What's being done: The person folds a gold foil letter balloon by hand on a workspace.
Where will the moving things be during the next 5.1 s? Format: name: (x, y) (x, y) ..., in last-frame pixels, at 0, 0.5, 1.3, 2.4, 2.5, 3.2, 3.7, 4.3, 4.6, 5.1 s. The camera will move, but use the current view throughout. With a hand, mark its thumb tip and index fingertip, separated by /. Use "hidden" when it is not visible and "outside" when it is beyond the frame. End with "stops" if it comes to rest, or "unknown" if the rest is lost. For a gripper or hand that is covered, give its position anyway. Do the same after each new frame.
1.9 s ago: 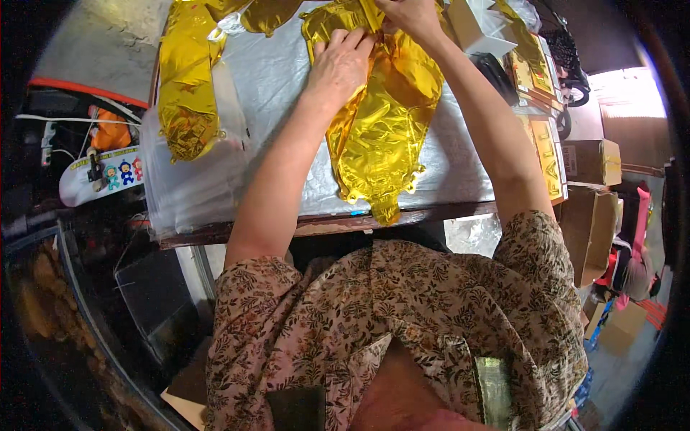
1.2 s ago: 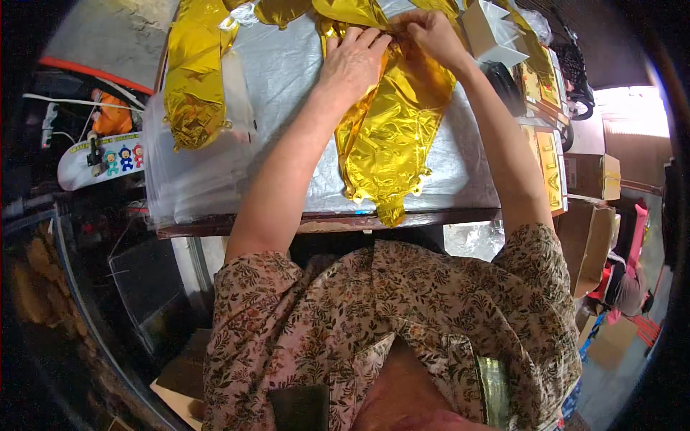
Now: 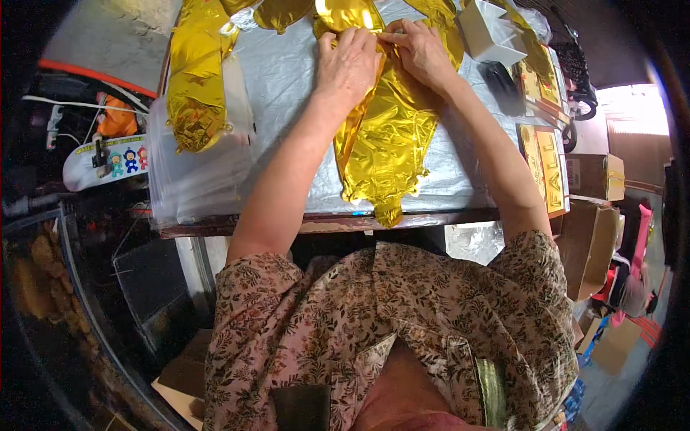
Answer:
left hand: (377, 56)/(374, 35) (377, 55)/(370, 35) (378, 55)/(374, 34) (376, 53)/(374, 34) (377, 51)/(376, 31) (380, 54)/(380, 29) (367, 60)/(367, 44) (367, 55)/(371, 35) (364, 57)/(367, 40) (355, 51)/(358, 40)
right hand: (401, 45)/(382, 34) (404, 51)/(384, 35) (401, 52)/(382, 38) (441, 62)/(466, 65) (441, 58)/(465, 60) (390, 44)/(393, 26) (431, 81)/(407, 48) (395, 86)/(382, 55) (395, 85)/(381, 56) (395, 83)/(376, 58)

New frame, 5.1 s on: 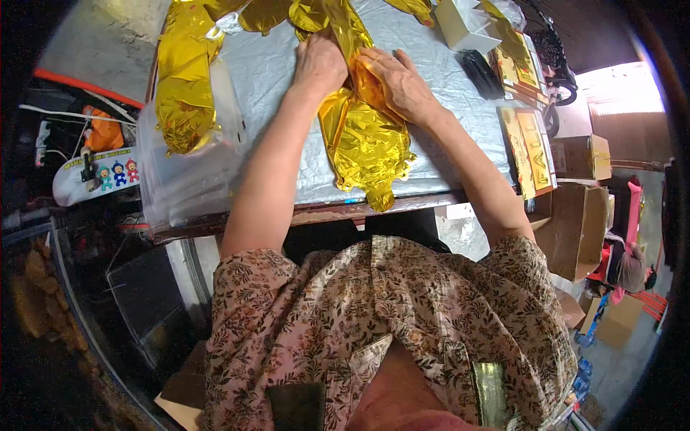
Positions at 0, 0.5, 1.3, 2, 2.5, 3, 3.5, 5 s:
gold foil letter balloon: (360, 99) (356, 97) (348, 97) (345, 91) (347, 95) (348, 94) (347, 94) (341, 93)
left hand: (338, 51)/(341, 40) (345, 44)/(366, 30) (336, 42)/(358, 25) (312, 45)/(290, 55) (312, 35)/(302, 41) (319, 47)/(319, 47) (325, 41)/(319, 42) (317, 13)/(300, 11)
right hand: (379, 79)/(359, 56) (371, 82)/(356, 56) (358, 93)/(346, 67) (361, 89)/(347, 63) (363, 91)/(345, 61) (366, 90)/(348, 53) (361, 91)/(345, 64) (361, 96)/(344, 67)

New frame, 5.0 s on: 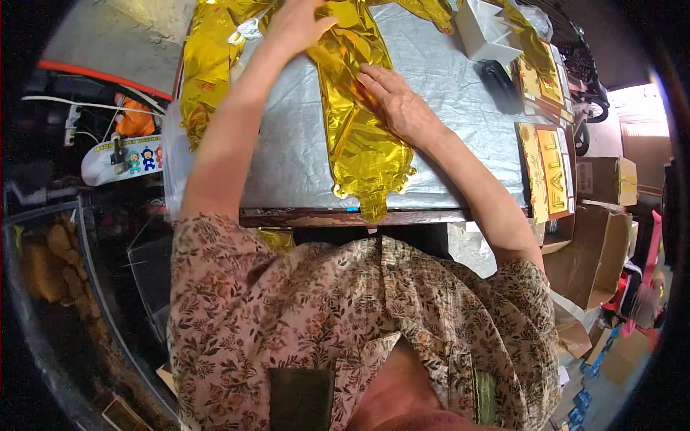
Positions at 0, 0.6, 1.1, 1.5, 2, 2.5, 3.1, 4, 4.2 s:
left hand: (334, 19)/(318, 16) (341, 59)/(327, 66) (336, 55)/(337, 53) (336, 39)/(339, 41) (334, 38)/(332, 41) (341, 34)/(340, 35) (349, 37)/(338, 36) (360, 37)/(351, 40) (344, 37)/(334, 32)
right hand: (378, 103)/(361, 74) (380, 99)/(363, 62) (380, 95)/(368, 58) (383, 94)/(372, 55) (381, 94)/(372, 55) (381, 96)/(371, 54) (381, 93)/(368, 55) (385, 94)/(366, 57) (382, 95)/(358, 63)

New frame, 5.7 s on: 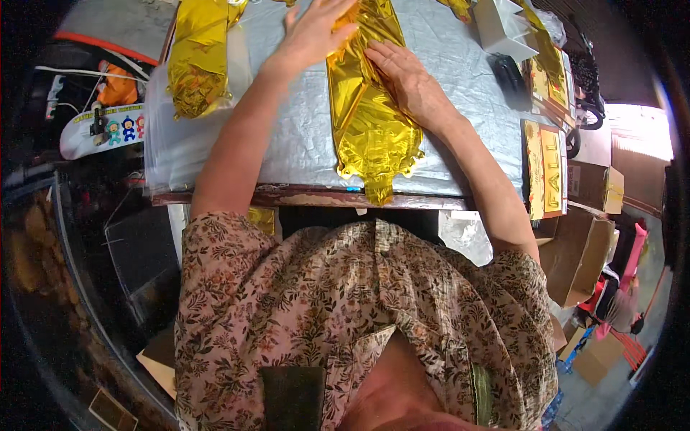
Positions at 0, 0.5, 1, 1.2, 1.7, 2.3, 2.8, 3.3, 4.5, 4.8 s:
gold foil letter balloon: (369, 84) (372, 80) (372, 77) (372, 80) (371, 80) (370, 78) (367, 52) (369, 31) (353, 36) (357, 37)
left hand: (353, 32)/outside (324, 83)/(349, 72) (343, 80)/(381, 68) (354, 90)/(384, 71) (351, 102)/(375, 72) (321, 88)/(344, 77) (335, 71)/(323, 76) (341, 54)/(317, 71) (333, 73)/(314, 77) (333, 70)/(316, 75)
right hand: (387, 78)/(369, 49) (387, 69)/(371, 45) (384, 70)/(374, 43) (394, 72)/(383, 44) (420, 82)/(405, 65) (413, 80)/(404, 70) (406, 70)/(405, 66) (404, 56)/(408, 61) (394, 64)/(393, 60) (394, 72)/(395, 68)

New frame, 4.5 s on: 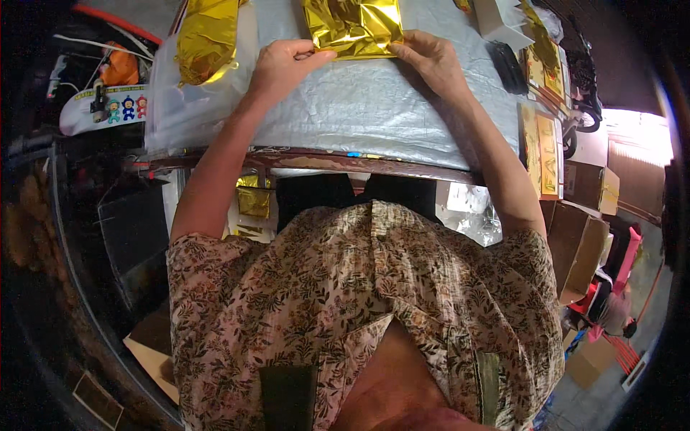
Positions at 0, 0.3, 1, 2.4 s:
right hand: (393, 49)/(392, 46) (392, 57)/(394, 53) (396, 48)/(400, 48) (399, 58)/(403, 61)

